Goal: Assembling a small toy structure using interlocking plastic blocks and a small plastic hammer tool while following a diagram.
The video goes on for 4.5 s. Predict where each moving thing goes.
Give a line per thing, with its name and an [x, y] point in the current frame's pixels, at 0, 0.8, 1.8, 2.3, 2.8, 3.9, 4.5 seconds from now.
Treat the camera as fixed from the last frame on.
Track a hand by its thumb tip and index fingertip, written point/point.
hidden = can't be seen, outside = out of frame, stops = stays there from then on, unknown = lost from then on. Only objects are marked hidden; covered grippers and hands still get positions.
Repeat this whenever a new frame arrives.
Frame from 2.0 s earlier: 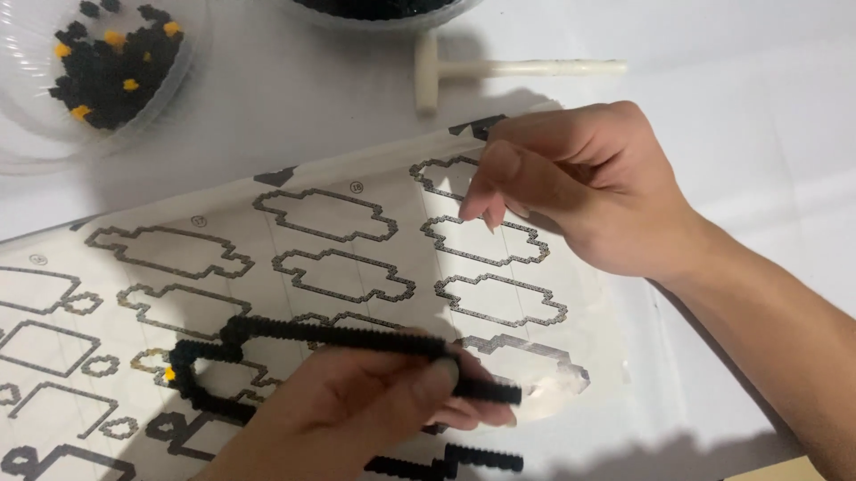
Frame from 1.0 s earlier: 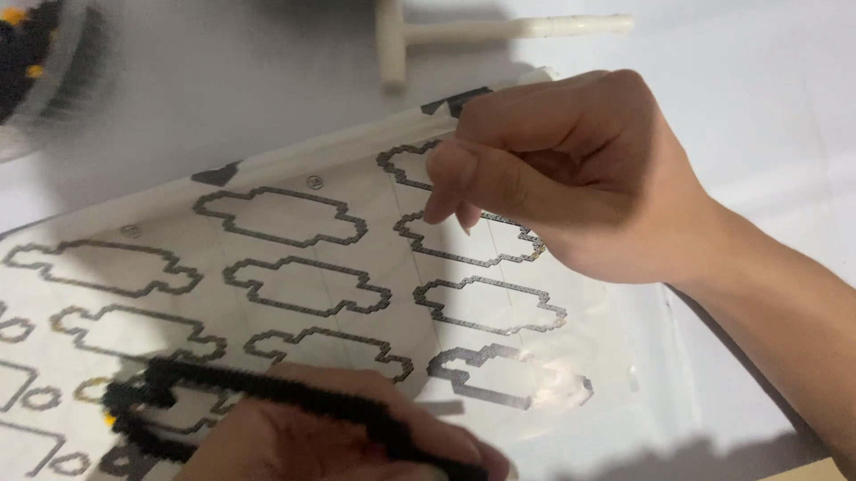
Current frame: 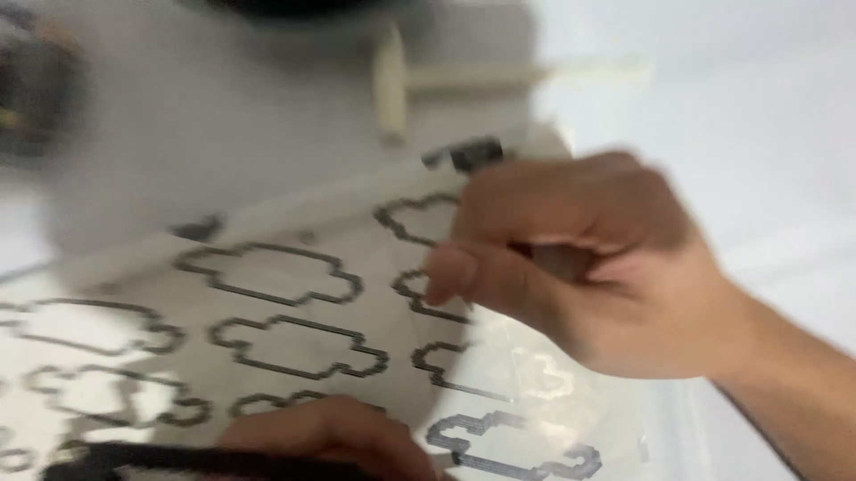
black block frame with yellow tip: [221, 462] outside [161, 475] outside [148, 462] [144, 409] [111, 424]
small black brick: hidden hidden hidden [526, 214] [473, 258] [415, 363] [425, 361]
left hand: [335, 476]/[425, 475] outside outside [437, 454]/[475, 423] [476, 392]/[518, 369] [313, 405]/[377, 377] [282, 423]/[350, 393]
right hand: [439, 275]/[452, 308] outside/[21, 97] unknown

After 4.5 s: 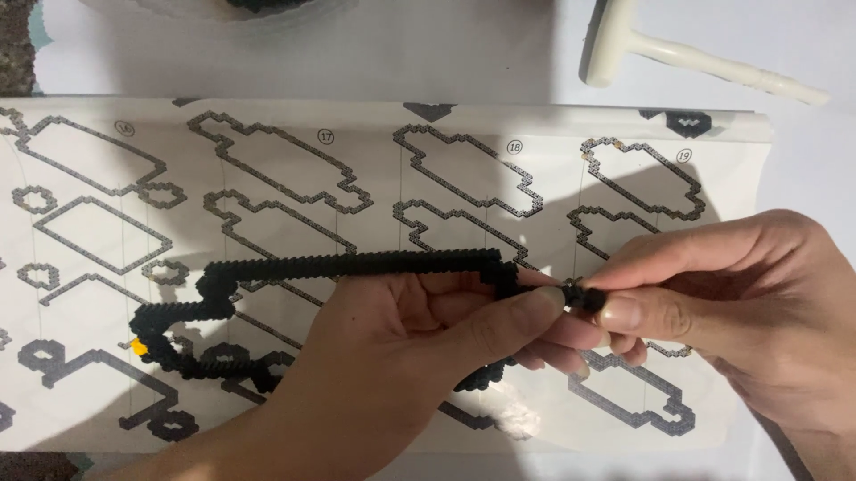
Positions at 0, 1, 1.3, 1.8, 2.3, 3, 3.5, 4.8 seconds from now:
black block frame with yellow tip: [350, 265] [346, 270] [346, 271] [343, 272] [339, 281] [345, 282] [395, 255] [405, 307]
small white plastic hammer: [689, 60] [689, 60] [689, 60] [689, 60] [689, 60] [689, 60] [689, 60] [648, 212]
small black brick: [591, 301] [588, 305] [588, 307] [585, 305] [572, 296] [574, 288] hidden hidden
left hand: [542, 300]/[579, 297] [539, 302]/[567, 300] [538, 305]/[561, 309] [533, 308]/[558, 302] [530, 306]/[560, 299] [543, 304]/[563, 295] [593, 384]/[488, 434] [451, 211]/[445, 231]
right hand: [603, 309]/[578, 284] [599, 318]/[582, 288] [601, 321]/[583, 295] [594, 320]/[577, 291] [581, 312]/[565, 300] [584, 309]/[573, 281] [686, 244]/[682, 262] [749, 125]/[732, 233]

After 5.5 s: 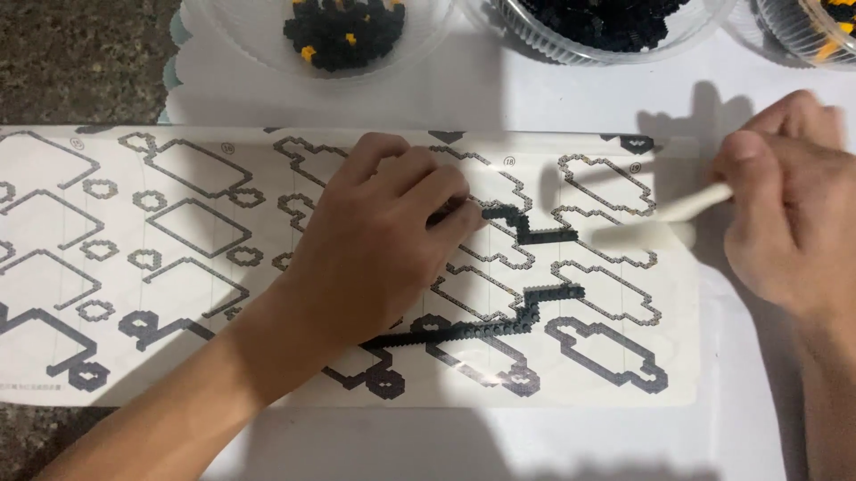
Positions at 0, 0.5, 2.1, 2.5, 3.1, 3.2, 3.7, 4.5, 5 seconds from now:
black block frame with yellow tip: [435, 274] [432, 274] [485, 277] [484, 279] [490, 242] [481, 240] [426, 267] [418, 270] [384, 252]
small white plastic hammer: [689, 207] [702, 208] [607, 108] stops
left hand: [446, 194]/[459, 208] [482, 207]/[468, 210] [501, 242]/[534, 225] [499, 250]/[537, 226] [555, 336]/[525, 337] [556, 363]/[543, 328] [579, 368]/[588, 379] [585, 346]/[586, 333] [657, 385]/[647, 351]

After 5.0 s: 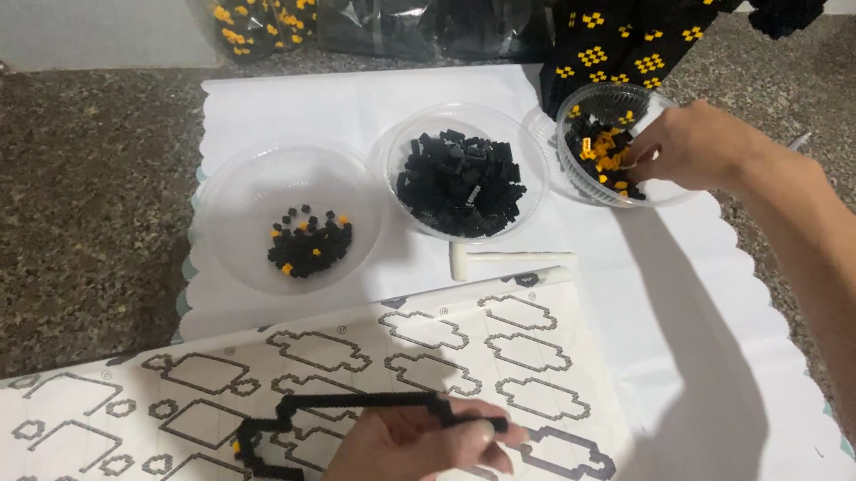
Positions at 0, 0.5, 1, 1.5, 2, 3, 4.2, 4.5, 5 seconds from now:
black block frame with yellow tip: [361, 400] [353, 410] [343, 396] [339, 389] [335, 383] [335, 382] [366, 387] [370, 378] [373, 389]
small black brick: hidden hidden hidden [490, 384] [485, 386] hidden hidden hidden [538, 278]
left hand: [552, 451]/[548, 428] [528, 450]/[525, 420] [521, 408]/[514, 377] [476, 399]/[470, 377] [475, 390]/[471, 388] [475, 398]/[473, 394] [461, 407]/[483, 388] [470, 417]/[491, 408] [478, 416]/[500, 424]
right hand: [626, 132]/[619, 125] [618, 136]/[612, 130] [626, 275]/[620, 264] [499, 398]/[496, 386] [489, 404]/[483, 376] [622, 255]/[628, 245] [561, 334]/[551, 323] [561, 298]/[549, 288] [553, 277]/[541, 269]

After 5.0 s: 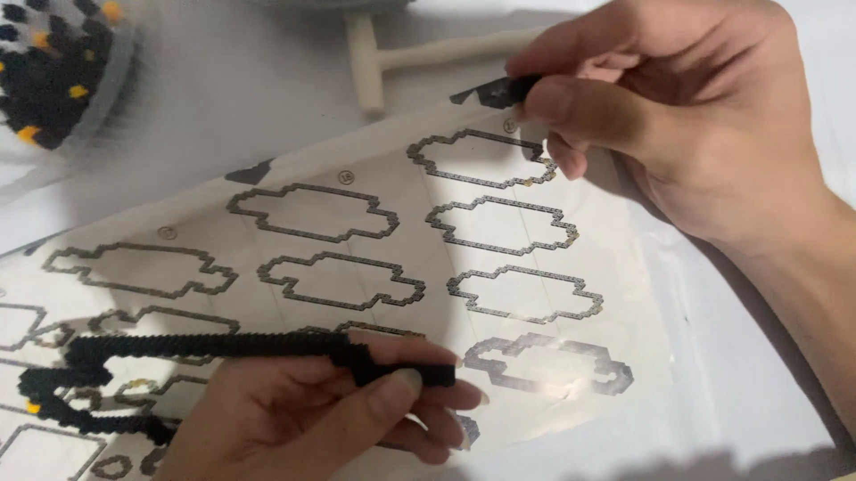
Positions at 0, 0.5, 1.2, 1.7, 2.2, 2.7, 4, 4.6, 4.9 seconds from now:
black block frame with yellow tip: [221, 345] [238, 324] [249, 330] [266, 367] [260, 362] [102, 420] hidden [97, 425] hidden
small black brick: [523, 88] [516, 99] [523, 90] [507, 103] [525, 106] [527, 113] [534, 98] [523, 93] [518, 94]
left hand: [414, 356]/[460, 347] [362, 324]/[445, 335] [404, 381]/[466, 358] [529, 269]/[596, 294] [528, 210]/[629, 307] [346, 450]/[446, 412] unknown
right hand: [556, 80]/[530, 65] [517, 110]/[518, 99] [528, 94]/[523, 86] [531, 95]/[521, 90] [532, 110]/[537, 97] [522, 128]/[538, 112] [531, 98]/[508, 86] [515, 93]/[497, 90] [516, 98]/[494, 95]

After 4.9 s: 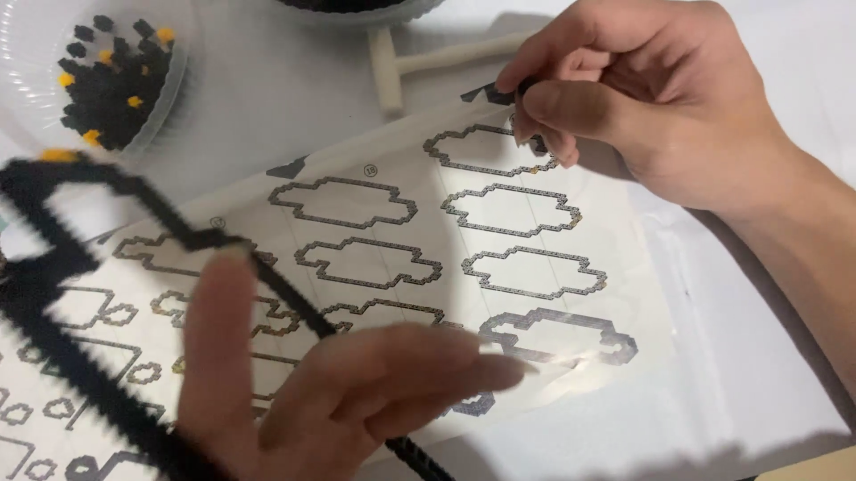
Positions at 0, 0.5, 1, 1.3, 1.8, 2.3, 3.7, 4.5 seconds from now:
black block frame with yellow tip: [187, 334] [153, 433] [261, 279] [310, 256] [253, 287] [250, 291] [346, 269] [372, 277]
small black brick: [527, 88] [522, 86] [514, 78] [508, 84] [545, 155] hidden [536, 149] [536, 149]
left hand: [315, 441]/[295, 242] [400, 413]/[466, 381] [349, 296]/[355, 265] [486, 124]/[478, 83] [464, 251]/[472, 223] [415, 327]/[437, 311] [418, 319]/[446, 279] [440, 345]/[437, 321]
right hand: [525, 92]/[506, 90] [521, 92]/[499, 87] [511, 88]/[497, 73] [513, 87]/[499, 77] [589, 63]/[575, 55] [235, 81]/[290, 80] [628, 96]/[617, 100] [634, 79]/[614, 111]

